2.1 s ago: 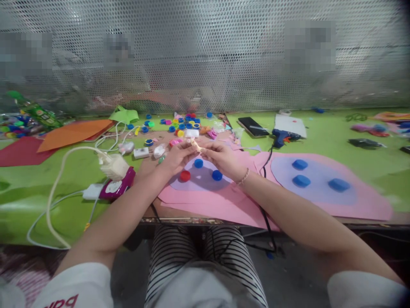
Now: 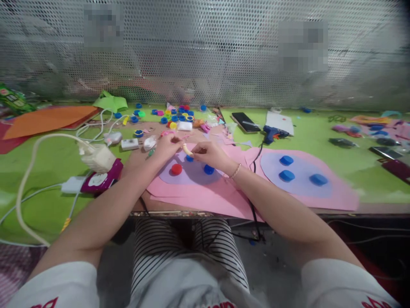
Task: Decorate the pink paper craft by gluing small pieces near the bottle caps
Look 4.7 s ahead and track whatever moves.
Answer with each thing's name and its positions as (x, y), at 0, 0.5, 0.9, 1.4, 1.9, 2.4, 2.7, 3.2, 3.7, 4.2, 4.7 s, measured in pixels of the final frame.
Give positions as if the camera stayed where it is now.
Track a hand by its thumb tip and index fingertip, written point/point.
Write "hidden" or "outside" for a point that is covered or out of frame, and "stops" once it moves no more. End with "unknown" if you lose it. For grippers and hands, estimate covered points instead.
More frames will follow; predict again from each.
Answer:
small cream-colored curved strip: (187, 151) (185, 156) (186, 160) (187, 161) stops
left hand: (184, 142)/(182, 143) (184, 145)/(182, 147) (183, 150)/(184, 151) (184, 152)/(184, 153) unknown
right hand: (192, 156)/(191, 156) (191, 161)/(193, 161) (194, 163)/(193, 163) (196, 163)/(194, 164) (195, 163)/(197, 162) (196, 161)/(197, 162) (196, 161)/(196, 160) stops

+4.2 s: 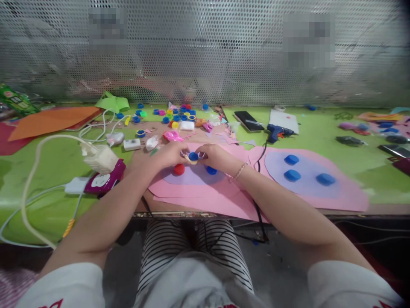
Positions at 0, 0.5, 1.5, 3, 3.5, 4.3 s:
left hand: (190, 162)/(189, 156) (189, 163)/(189, 156) (189, 162)/(190, 156) (187, 161)/(188, 155) (183, 159)/(178, 162) (188, 163)/(177, 163)

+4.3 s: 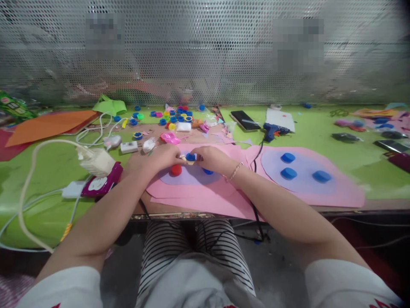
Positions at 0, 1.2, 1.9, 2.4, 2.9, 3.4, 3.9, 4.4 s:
small cream-colored curved strip: (188, 163) (187, 162) (186, 153) (188, 145) (189, 148) (189, 148) (188, 146) (189, 145)
left hand: (185, 164)/(174, 164) (179, 158)/(173, 156) (180, 156)/(180, 152) (187, 142)/(184, 138) (190, 145)/(185, 141) (190, 145)/(186, 141) (190, 147)/(188, 141) (191, 148)/(189, 140)
right hand: (194, 161)/(192, 158) (195, 161)/(191, 157) (194, 154)/(193, 156) (193, 147)/(193, 146) (193, 151)/(191, 149) (191, 152)/(190, 146) (190, 151)/(190, 150) (189, 148)/(188, 148)

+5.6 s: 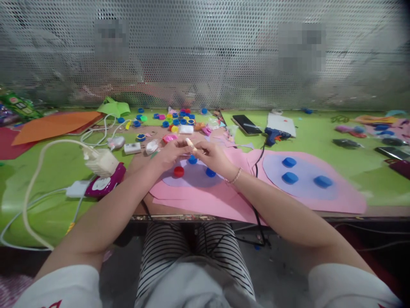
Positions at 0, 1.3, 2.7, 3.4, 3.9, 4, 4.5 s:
small cream-colored curved strip: (192, 146) (189, 154) (191, 165) (193, 166) (193, 165) (194, 163) (190, 149)
blue hot glue gun: (275, 135) (275, 135) (279, 115) (254, 122) (244, 130) (243, 130) (239, 129)
left hand: (195, 148)/(192, 146) (190, 149)/(185, 147) (190, 155)/(188, 154) (195, 170)/(197, 168) (196, 169)/(196, 169) (197, 165)/(197, 166) (192, 143)/(192, 144)
right hand: (192, 151)/(192, 154) (195, 159)/(192, 160) (269, 124)/(279, 116) (253, 120)/(252, 121) (241, 127)/(242, 133) (240, 129)/(243, 134) (241, 138)/(241, 135)

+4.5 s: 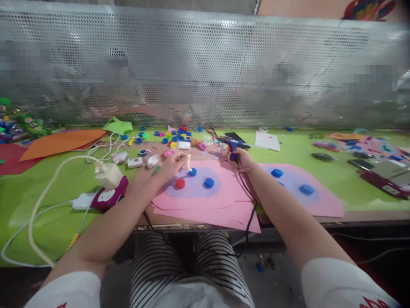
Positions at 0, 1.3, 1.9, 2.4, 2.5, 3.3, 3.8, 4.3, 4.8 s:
blue hot glue gun: (230, 145) (215, 150) stops
left hand: (190, 157)/(190, 159) (185, 152)/(183, 154) (187, 153)/(185, 155) stops
right hand: (233, 153)/(232, 151) (207, 159)/(210, 165) (207, 160)/(214, 165) (209, 161)/(216, 168) (209, 161)/(216, 168) (207, 159)/(211, 164) (205, 160)/(216, 167) stops

